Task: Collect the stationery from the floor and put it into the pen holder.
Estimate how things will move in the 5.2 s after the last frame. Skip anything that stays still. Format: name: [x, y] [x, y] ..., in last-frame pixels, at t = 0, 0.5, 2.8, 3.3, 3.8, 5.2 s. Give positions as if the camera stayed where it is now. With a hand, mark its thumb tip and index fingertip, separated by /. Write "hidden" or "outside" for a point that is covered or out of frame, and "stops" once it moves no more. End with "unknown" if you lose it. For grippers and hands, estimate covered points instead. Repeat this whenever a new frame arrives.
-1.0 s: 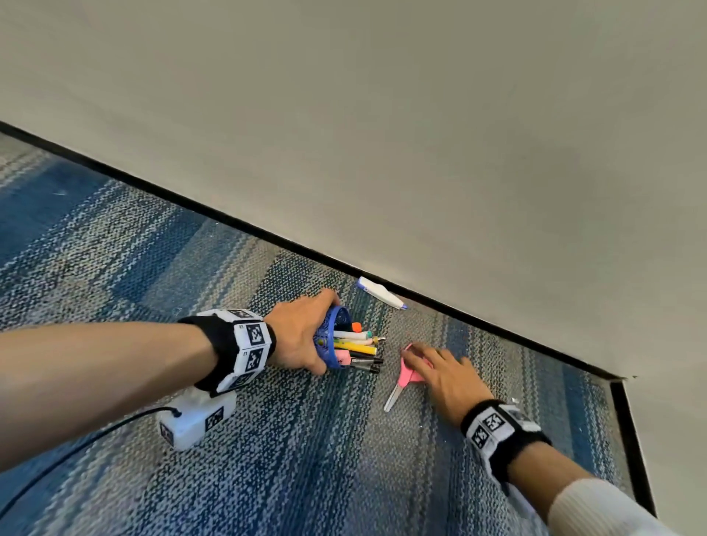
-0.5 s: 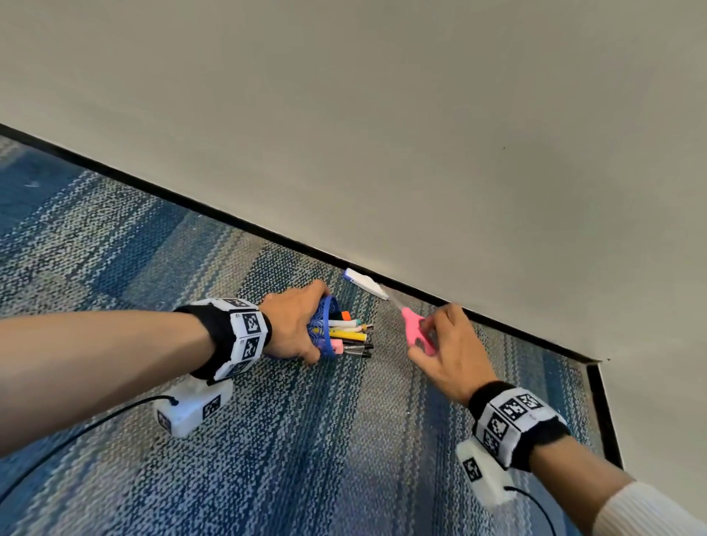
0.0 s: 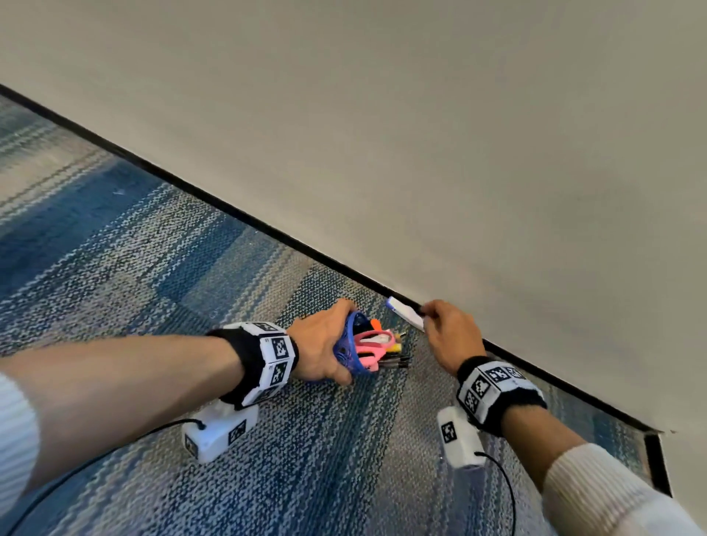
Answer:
blue pen holder with pens: [352, 343] [348, 339] [543, 203] hidden hidden hidden
pink-handled scissors: [370, 348] [367, 340] [557, 222] hidden hidden hidden
white pen with blue tip: [407, 314] [421, 310] [516, 188] hidden hidden hidden
left hand: [354, 385]/[355, 320] [357, 380]/[351, 314] [574, 275]/[548, 158] unknown
right hand: [425, 316]/[421, 308] [414, 325]/[434, 293] outside/[657, 127] unknown

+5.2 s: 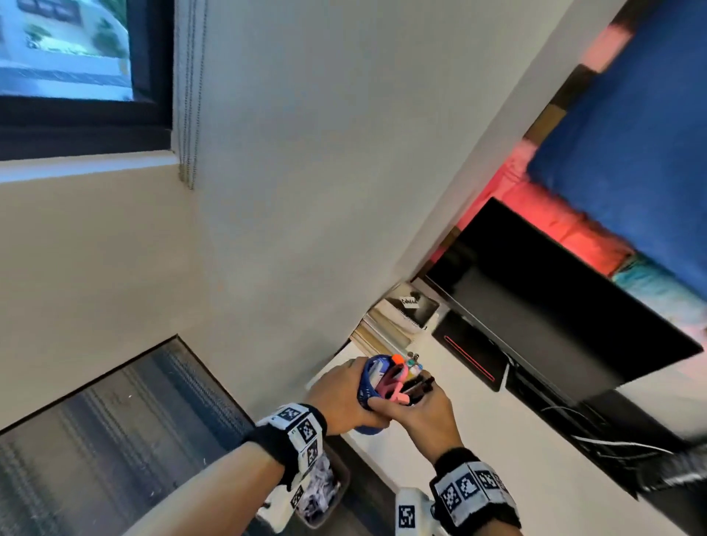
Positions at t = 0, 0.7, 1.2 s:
blue pen holder with pens: [377, 391] [431, 372] [438, 342]
pink-handled scissors: [392, 385] [451, 358] [449, 328]
white pen with blue tip: [378, 371] [441, 353] hidden
left hand: [391, 422]/[381, 372] [360, 419]/[358, 377] [301, 397]/[338, 382]
right hand: [369, 410]/[387, 381] [422, 369]/[447, 369] [433, 332]/[456, 343]

